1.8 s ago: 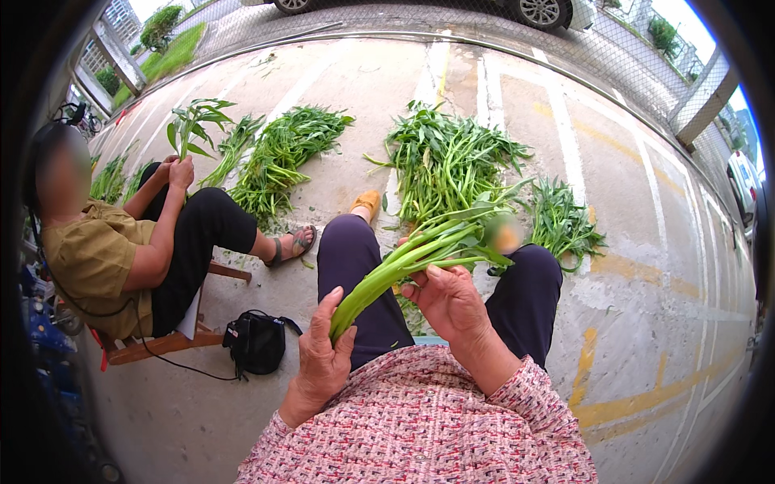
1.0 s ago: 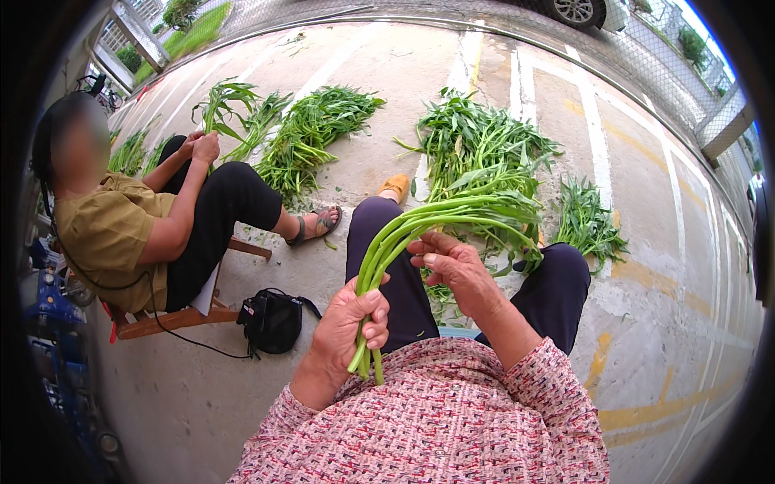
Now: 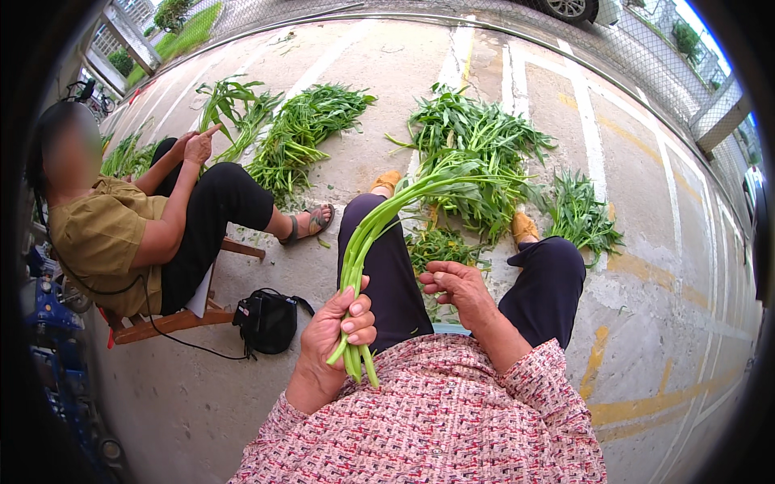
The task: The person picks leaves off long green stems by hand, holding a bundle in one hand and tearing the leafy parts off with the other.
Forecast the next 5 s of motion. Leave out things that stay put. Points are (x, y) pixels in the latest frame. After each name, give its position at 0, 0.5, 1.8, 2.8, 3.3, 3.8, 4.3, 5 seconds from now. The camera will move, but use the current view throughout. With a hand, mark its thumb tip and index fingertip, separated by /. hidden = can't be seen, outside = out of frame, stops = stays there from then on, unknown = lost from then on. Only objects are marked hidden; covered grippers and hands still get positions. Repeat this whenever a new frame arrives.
bundle of water spinach stems: (387, 212) (370, 217) (359, 205) (365, 211) (361, 220) (365, 233) (364, 241) (367, 233)
left hand: (346, 289)/(367, 280) (353, 273)/(372, 267) (349, 259)/(365, 253) (363, 273)/(374, 265) (365, 278)/(373, 268) (385, 287)/(380, 276) stops
right hand: (435, 273)/(427, 266) (423, 290)/(412, 290) (469, 275)/(470, 287) (386, 343)/(408, 334) (394, 339)/(411, 332) (376, 242)/(372, 232) (375, 246)/(376, 241) (441, 262)/(449, 257)

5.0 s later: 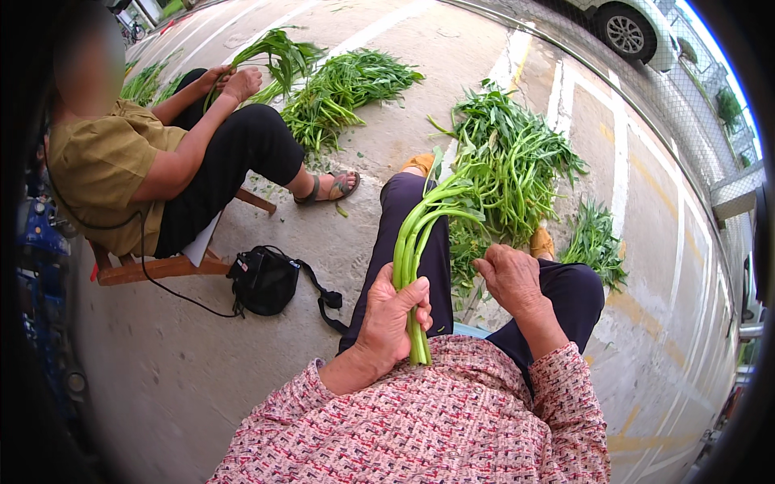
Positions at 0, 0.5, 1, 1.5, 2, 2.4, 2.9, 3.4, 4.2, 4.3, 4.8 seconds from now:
bundle of water spinach stems: (420, 218) (421, 221) (416, 210) (421, 202) (421, 204) (418, 210) (424, 209) stops
left hand: (424, 281)/(417, 266) (429, 283)/(417, 270) (392, 272)/(410, 263) (379, 267)/(402, 262) (373, 275)/(398, 272) (366, 284)/(394, 281) stops
right hand: (478, 263)/(486, 259) (426, 253)/(429, 245) (471, 254)/(478, 263) (460, 282)/(465, 287) (460, 251)/(470, 220) (455, 251)/(453, 256) (482, 285)/(473, 292) (485, 288)/(473, 283) (517, 274)/(509, 266) (517, 274)/(510, 267) (496, 279)/(489, 275)

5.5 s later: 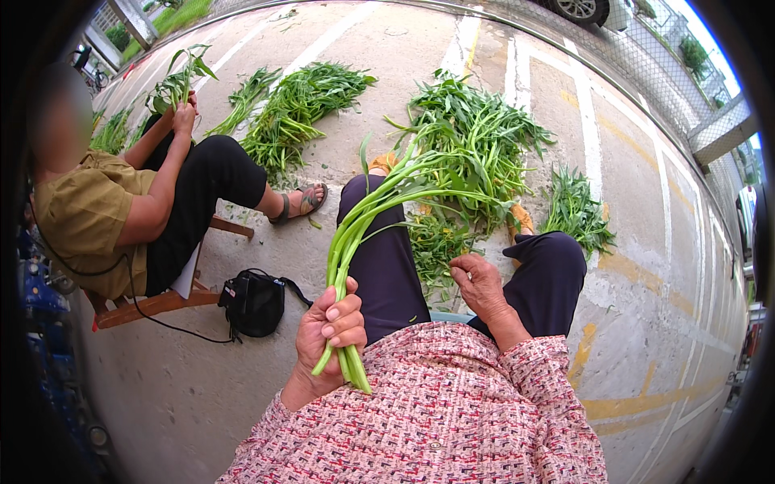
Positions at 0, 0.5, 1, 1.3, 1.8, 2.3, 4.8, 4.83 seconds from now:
right hand: (455, 269)/(453, 263) (430, 241)/(427, 216) (424, 240)/(420, 233) (428, 254)/(419, 252) (443, 258)/(432, 255) (441, 256)/(438, 251) (437, 247)/(433, 252) (438, 247)/(433, 253)

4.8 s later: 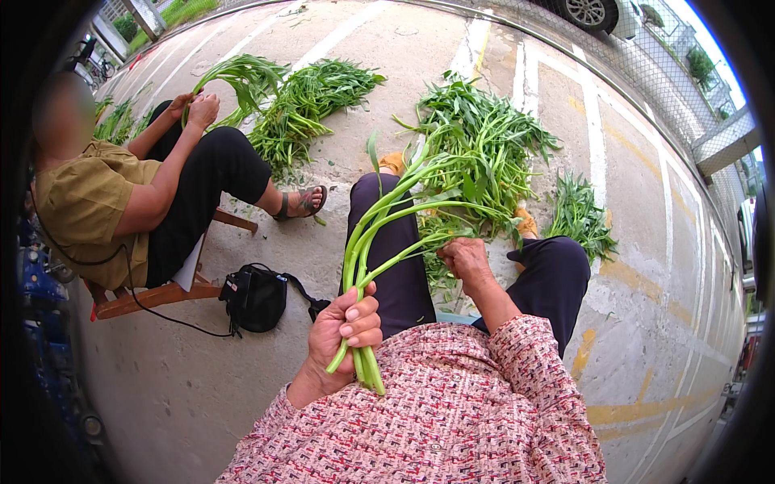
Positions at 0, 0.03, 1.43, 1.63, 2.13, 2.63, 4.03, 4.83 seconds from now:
left hand: (350, 289)/(371, 286) (351, 289)/(371, 286) (349, 286)/(369, 283) (356, 278)/(373, 275) (378, 277)/(383, 277) (374, 281)/(381, 276) (370, 276)/(364, 249) (371, 276)/(366, 249)
right hand: (443, 248)/(438, 253) (444, 248)/(439, 254) (441, 267)/(438, 265) (425, 277)/(419, 283) (383, 330)/(402, 318) (382, 332)/(397, 320) (419, 271)/(421, 270) (412, 240)/(415, 234)

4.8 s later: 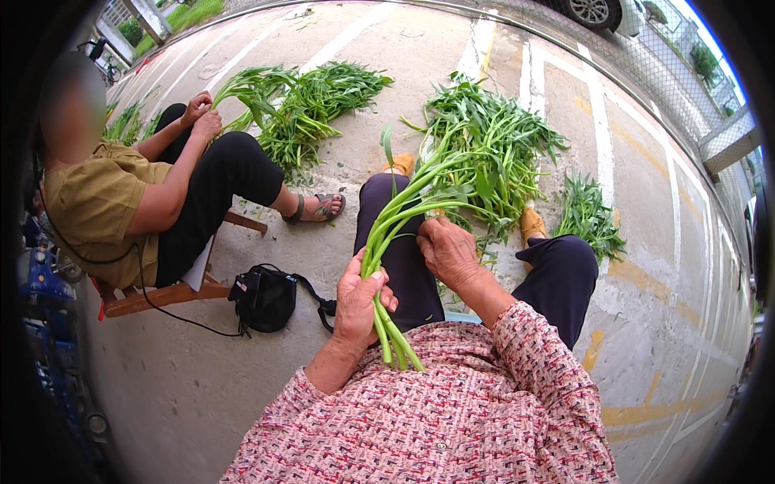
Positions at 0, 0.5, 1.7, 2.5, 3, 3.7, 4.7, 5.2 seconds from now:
bundle of water spinach stems: (395, 214) (395, 214) (397, 213) (398, 214) (399, 216) (399, 222) (403, 220) (404, 228)
left hand: (381, 274)/(375, 247) (380, 273)/(374, 245) (384, 273)/(376, 245) (384, 275)/(378, 246) (386, 275)/(382, 246) (391, 275)/(385, 247) (393, 275)/(383, 246) (403, 279)/(386, 244)
right hand: (421, 239)/(424, 233) (429, 242)/(431, 240) (456, 245)/(459, 254) (411, 245)/(413, 231) (398, 245)/(396, 244) (405, 244)/(403, 248) (456, 251)/(454, 254) (410, 269)/(413, 270)

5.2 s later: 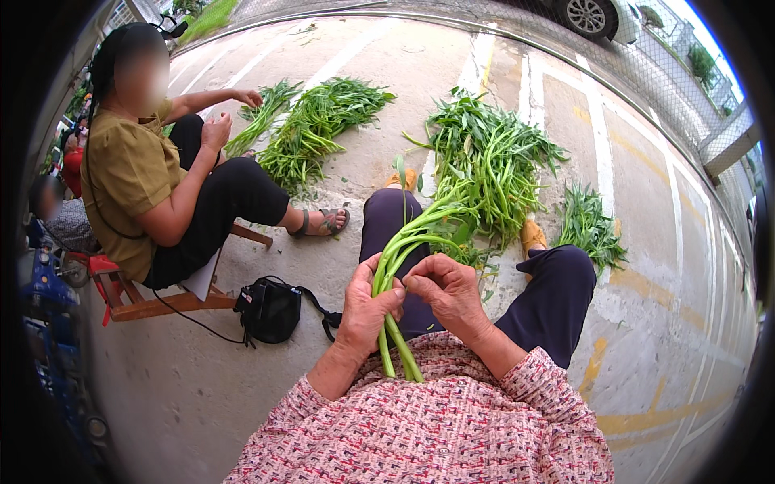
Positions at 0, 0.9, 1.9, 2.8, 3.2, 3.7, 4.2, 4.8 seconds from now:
bundle of water spinach stems: (404, 240) (400, 248) (406, 225) (431, 225) (419, 220) (447, 234) (470, 241) (470, 243)
left hand: (404, 289)/(387, 256) (408, 292)/(396, 257) (403, 276)/(388, 236) (412, 275)/(404, 237) (418, 268)/(407, 224) (407, 283)/(419, 240) (398, 307)/(420, 273) (416, 325)/(407, 284)
right hand: (410, 279)/(413, 280) (413, 278)/(414, 275) (422, 276)/(424, 264) (420, 283)/(422, 276) (437, 280)/(438, 275) (436, 274)/(413, 267) (427, 281)/(411, 284) (431, 297)/(417, 284)

